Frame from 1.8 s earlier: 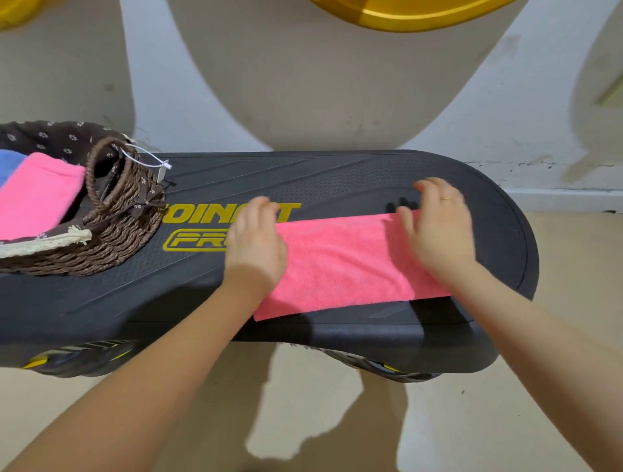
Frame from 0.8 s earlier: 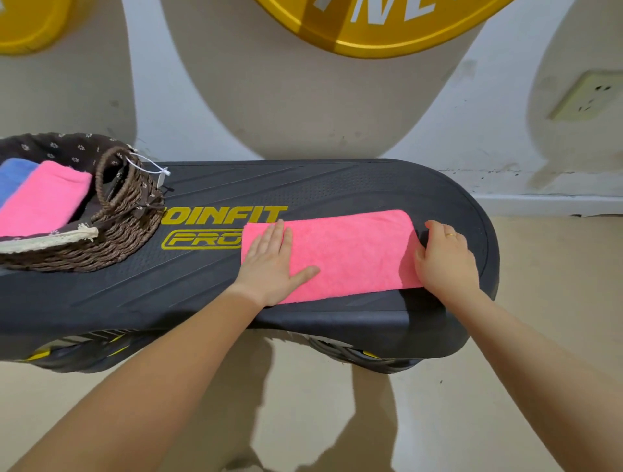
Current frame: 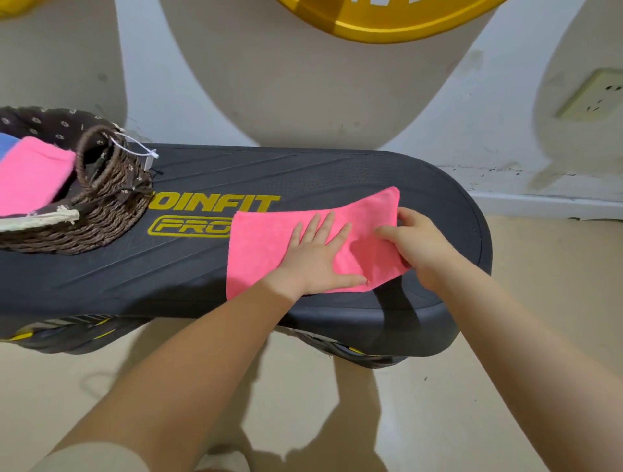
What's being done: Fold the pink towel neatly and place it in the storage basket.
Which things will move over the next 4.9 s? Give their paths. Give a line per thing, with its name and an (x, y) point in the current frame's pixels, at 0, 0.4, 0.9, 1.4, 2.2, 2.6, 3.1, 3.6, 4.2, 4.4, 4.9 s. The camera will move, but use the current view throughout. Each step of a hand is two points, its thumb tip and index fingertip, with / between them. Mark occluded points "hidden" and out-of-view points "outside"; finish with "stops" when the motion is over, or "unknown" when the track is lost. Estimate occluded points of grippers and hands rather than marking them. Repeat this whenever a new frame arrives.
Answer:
pink towel: (316, 251) (282, 247) (272, 252) (271, 246) (269, 251) (276, 252) (259, 246) (239, 249) stops
left hand: (360, 274)/(349, 219) (270, 213)/(277, 197) (236, 237)/(237, 216) (280, 261)/(270, 216) (288, 294)/(264, 216) (275, 272)/(275, 228) (260, 269)/(271, 235) (239, 233)/(223, 207) (238, 275)/(236, 215) stops
right hand: (375, 231)/(372, 217) (270, 242)/(277, 229) (279, 243)/(288, 219) (275, 281)/(286, 252) (274, 269)/(297, 227) (306, 252)/(316, 240) (266, 253)/(269, 224) (239, 255)/(228, 243) (196, 278)/(242, 220) (226, 231)/(249, 202) (240, 278)/(252, 236)

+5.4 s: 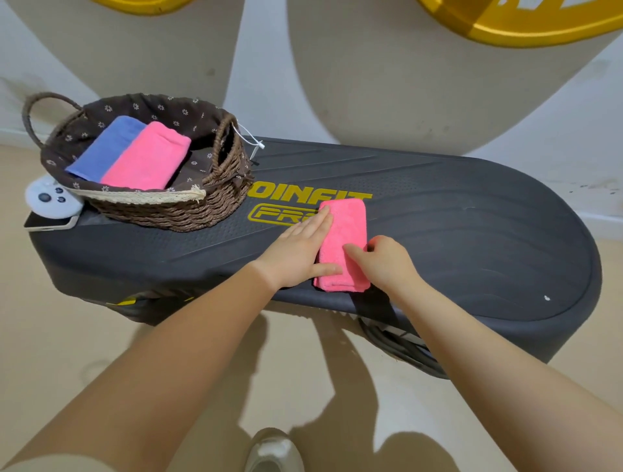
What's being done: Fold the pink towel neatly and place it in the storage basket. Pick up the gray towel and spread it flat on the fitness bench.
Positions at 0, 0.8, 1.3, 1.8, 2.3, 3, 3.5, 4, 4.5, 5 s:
pink towel: (343, 244) (257, 176) (132, 109) (173, 167) (161, 159) (155, 147) (175, 157) stops
left hand: (340, 268)/(332, 210) (237, 192)/(238, 125) (124, 124)/(87, 99) (164, 180)/(136, 164) (160, 179)/(140, 148) (157, 149)/(140, 127) (349, 171)/(341, 170) outside unknown
right hand: (345, 242)/(364, 259) (285, 179)/(256, 150) (145, 85)/(145, 54) (185, 150)/(196, 132) (153, 177)/(176, 134) (161, 122)/(144, 101) (392, 172)/(391, 161) outside unknown

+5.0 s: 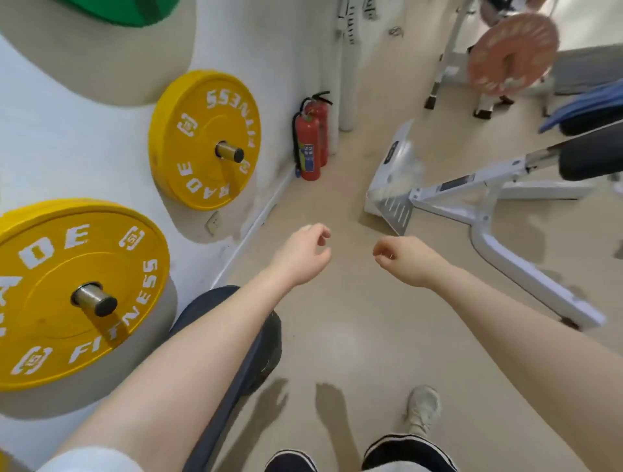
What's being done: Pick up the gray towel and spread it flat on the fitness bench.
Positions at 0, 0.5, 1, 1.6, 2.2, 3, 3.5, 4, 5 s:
gray towel: hidden outside outside outside outside (600, 235) (478, 357) (306, 380) (165, 364)
left hand: (328, 246)/(328, 233) (581, 188)/(577, 183) outside outside outside outside (494, 354)/(506, 336) (274, 399)/(288, 379) (122, 354)/(127, 355)
right hand: (378, 251)/(373, 252) outside outside outside outside outside (529, 343)/(475, 321) (333, 348)/(335, 340) (136, 341)/(139, 347)

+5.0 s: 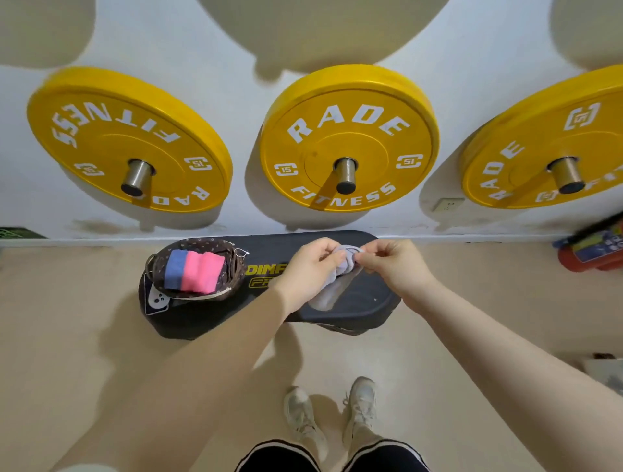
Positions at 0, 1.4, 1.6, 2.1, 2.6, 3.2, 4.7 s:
gray towel: (336, 274) (346, 295) (336, 299) (328, 288) (324, 286) (313, 288) (308, 289)
left hand: (342, 250)/(347, 257) (295, 272)/(295, 277) (297, 271)/(298, 275) (290, 249)/(289, 250) (275, 271)/(270, 265) (275, 286)/(271, 288) (332, 267)/(335, 263)
right hand: (357, 252)/(355, 260) (402, 262)/(393, 261) (386, 267)/(380, 265) (362, 244)/(360, 242) (298, 263)/(294, 261) (269, 264)/(266, 262) (361, 257)/(363, 253)

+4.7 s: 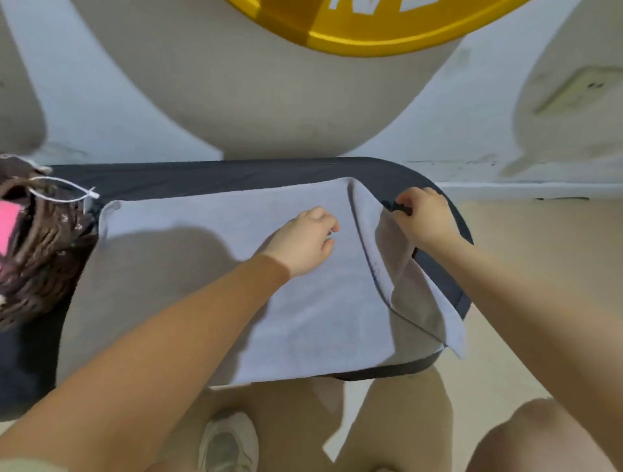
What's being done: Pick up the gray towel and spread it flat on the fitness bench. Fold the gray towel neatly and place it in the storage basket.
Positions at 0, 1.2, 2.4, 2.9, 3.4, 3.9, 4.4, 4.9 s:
gray towel: (268, 287) (281, 277) (306, 290) (280, 287) (253, 293) (196, 310) (180, 312) (170, 311)
left hand: (327, 232)/(333, 224) (396, 263)/(383, 194) (416, 232)/(411, 203) (376, 287)/(375, 295) (268, 282)/(273, 299) (86, 335)/(82, 348) (62, 343)/(64, 357) (55, 351)/(39, 351)
right hand: (397, 208)/(399, 202) (453, 212)/(470, 197) (440, 322)/(433, 315) (416, 225)/(395, 206) (298, 168)/(272, 159) (130, 218)/(122, 190) (110, 241)/(107, 203) (75, 331)/(62, 324)

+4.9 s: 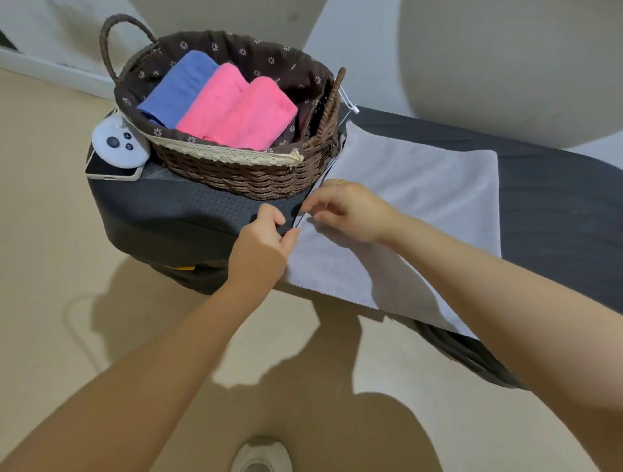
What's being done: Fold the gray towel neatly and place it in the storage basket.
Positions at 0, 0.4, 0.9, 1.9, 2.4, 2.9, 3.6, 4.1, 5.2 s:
gray towel: (404, 224) (403, 223) (404, 223) (415, 225) (495, 221) outside outside (572, 186) (556, 251)
left hand: (295, 226)/(282, 222) (293, 250)/(274, 253) (297, 268)/(282, 279) (312, 233)/(330, 250) (441, 129)/(476, 144) outside outside (423, 174)/(435, 184) (414, 266)/(411, 277)
right hand: (315, 215)/(302, 207) (306, 232)/(303, 227) (299, 247)/(291, 243) (325, 250)/(331, 225) (540, 254)/(528, 251) outside outside outside outside

